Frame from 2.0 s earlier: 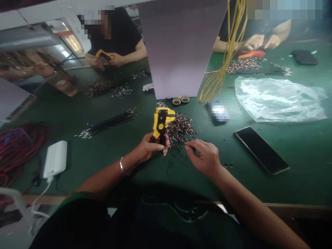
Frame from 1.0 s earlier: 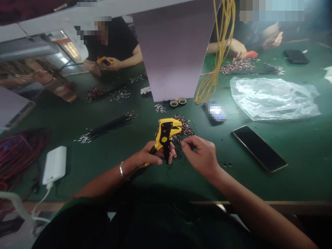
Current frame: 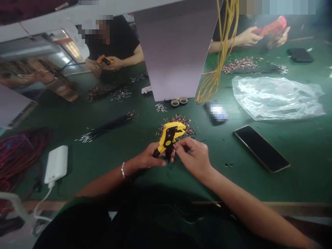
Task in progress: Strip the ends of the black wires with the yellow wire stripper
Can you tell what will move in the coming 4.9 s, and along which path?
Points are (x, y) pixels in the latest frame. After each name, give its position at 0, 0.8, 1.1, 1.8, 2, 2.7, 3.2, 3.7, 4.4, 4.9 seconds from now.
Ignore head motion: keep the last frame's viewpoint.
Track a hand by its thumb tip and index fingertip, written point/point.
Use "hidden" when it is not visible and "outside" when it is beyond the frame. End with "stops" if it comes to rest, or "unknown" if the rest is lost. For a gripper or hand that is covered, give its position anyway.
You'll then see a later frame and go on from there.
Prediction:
thin black wire: (177, 144) (176, 144) (176, 144) (183, 139) (185, 140) (185, 140) (192, 139) stops
left hand: (168, 165)/(173, 155) (170, 161)/(168, 157) (171, 159)/(166, 155) (163, 161)/(170, 152) (161, 162)/(171, 152) (159, 163)/(171, 153) (159, 164)/(171, 153) (160, 164)/(170, 157) (161, 165)/(170, 158) (165, 164)/(167, 159)
right hand: (179, 144)/(178, 151) (178, 145)/(178, 153) (178, 145)/(178, 153) (182, 140)/(178, 143) (182, 141)/(178, 141) (181, 143)/(180, 141) (186, 139)/(185, 139) stops

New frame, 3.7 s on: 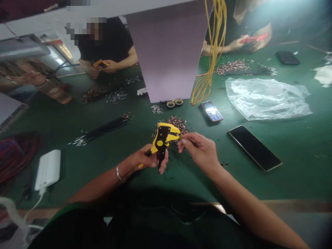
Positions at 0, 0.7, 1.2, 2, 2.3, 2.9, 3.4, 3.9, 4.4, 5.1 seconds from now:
yellow and black wire stripper: (160, 143) (160, 144) (160, 144) (157, 137) (157, 139) (160, 144) stops
left hand: (156, 167)/(167, 159) (157, 167)/(166, 160) (161, 166)/(163, 161) (158, 160)/(163, 153) (159, 163)/(166, 153) (156, 169)/(168, 158) (155, 170)/(169, 159) (156, 171)/(168, 161) (156, 171)/(168, 161) (161, 170)/(166, 162)

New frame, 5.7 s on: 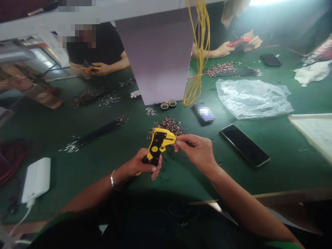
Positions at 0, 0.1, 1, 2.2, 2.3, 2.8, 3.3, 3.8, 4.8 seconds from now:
yellow and black wire stripper: (155, 149) (155, 148) (150, 139) (146, 135) (149, 137) (152, 142) (155, 145) stops
thin black wire: (184, 141) (184, 141) (183, 141) (173, 149) (177, 147) (176, 145) (174, 145) stops
left hand: (158, 171)/(159, 166) (158, 171)/(159, 166) (152, 163)/(157, 156) (154, 157)/(157, 147) (153, 160)/(159, 148) (152, 168)/(164, 153) (155, 171)/(165, 156) (157, 172)/(164, 161) (156, 170)/(165, 155)
right hand: (177, 141)/(173, 142) (178, 141)/(173, 142) (178, 141)/(174, 141) (170, 150)/(168, 153) (171, 147)/(169, 149) (173, 144)/(170, 148) (172, 145)/(169, 149) (171, 147)/(168, 152) (173, 147)/(168, 146)

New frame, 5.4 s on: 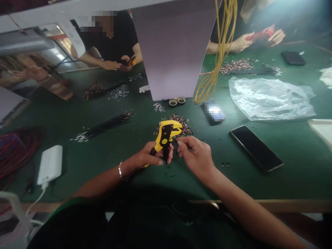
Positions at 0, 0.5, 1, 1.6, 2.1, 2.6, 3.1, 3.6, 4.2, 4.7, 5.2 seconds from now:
yellow and black wire stripper: (164, 140) (167, 142) (167, 142) (167, 142) (168, 142) (167, 141) (161, 134) (163, 138) (164, 138) (166, 140) (165, 158)
thin black wire: (182, 142) (181, 144) (179, 144) (179, 144) (178, 144) (179, 143) (182, 140) (186, 133) (171, 107) (148, 110) hidden
left hand: (165, 165)/(174, 151) (167, 166)/(173, 154) (169, 163)/(172, 155) (169, 162)/(170, 158) (170, 160)/(168, 157) (170, 157)/(165, 155) (166, 156)/(168, 149) (165, 158)/(170, 148) (165, 159)/(172, 151) (166, 162)/(172, 154) (170, 163)/(174, 161)
right hand: (182, 142)/(178, 145) (179, 143)/(176, 148) (178, 144)/(176, 150) (177, 145)/(177, 151) (177, 144)/(177, 152) (176, 143)/(177, 149) (176, 141)/(176, 143) (181, 134)/(182, 135) (170, 110)/(169, 110) (148, 111)/(147, 113) (122, 135)/(118, 134)

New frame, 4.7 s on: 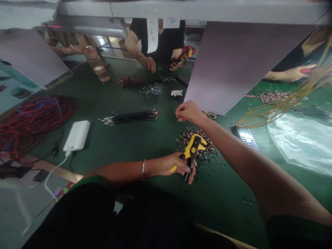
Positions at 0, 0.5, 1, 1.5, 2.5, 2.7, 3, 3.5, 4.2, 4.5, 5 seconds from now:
yellow and black wire stripper: (192, 151) (186, 168) (186, 165) (189, 147) (194, 146) (194, 147) (195, 152) (189, 140) stops
thin black wire: hidden hidden hidden (205, 125) (233, 138) (239, 134) (239, 155) (273, 153) (282, 167) (283, 166) (291, 173)
left hand: (189, 173)/(195, 167) (191, 175)/(194, 174) (189, 176)/(193, 172) (188, 167)/(195, 161) (184, 166)/(198, 163) (184, 167)/(198, 165) (183, 172)/(198, 171) (181, 160)/(195, 156) (180, 164)/(195, 157) (180, 165)/(196, 157) (181, 167)/(196, 159)
right hand: (177, 115)/(175, 116) (144, 129)/(140, 127) (142, 128)/(143, 129) (197, 147)/(198, 144) (215, 154)/(217, 155) (222, 150)/(223, 151) (222, 152)/(220, 150) (230, 161)/(226, 157) (243, 155)/(237, 157) (240, 155)/(234, 158) (244, 155)/(239, 157)

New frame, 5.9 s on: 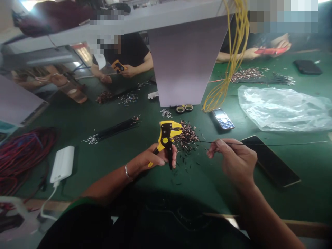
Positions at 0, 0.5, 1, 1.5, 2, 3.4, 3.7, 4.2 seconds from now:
yellow and black wire stripper: (165, 140) (166, 142) (168, 144) (169, 145) (168, 143) (168, 147) (169, 148) (169, 150)
thin black wire: (257, 145) (251, 173) (246, 195) (246, 196) (245, 195) (240, 141) (236, 142) (235, 142)
left hand: (163, 166)/(174, 152) (166, 167)/(177, 152) (169, 167)/(178, 152) (172, 165)/(176, 156) (174, 161)/(172, 157) (164, 172)/(177, 162) (164, 173)/(178, 163) (166, 175)/(177, 165)
right hand: (216, 140)/(213, 144) (203, 152)/(199, 156) (195, 160)/(191, 161) (194, 162)/(189, 164) (193, 162)/(188, 163) (212, 140)/(210, 146) (210, 141)/(207, 146) (209, 141)/(206, 147)

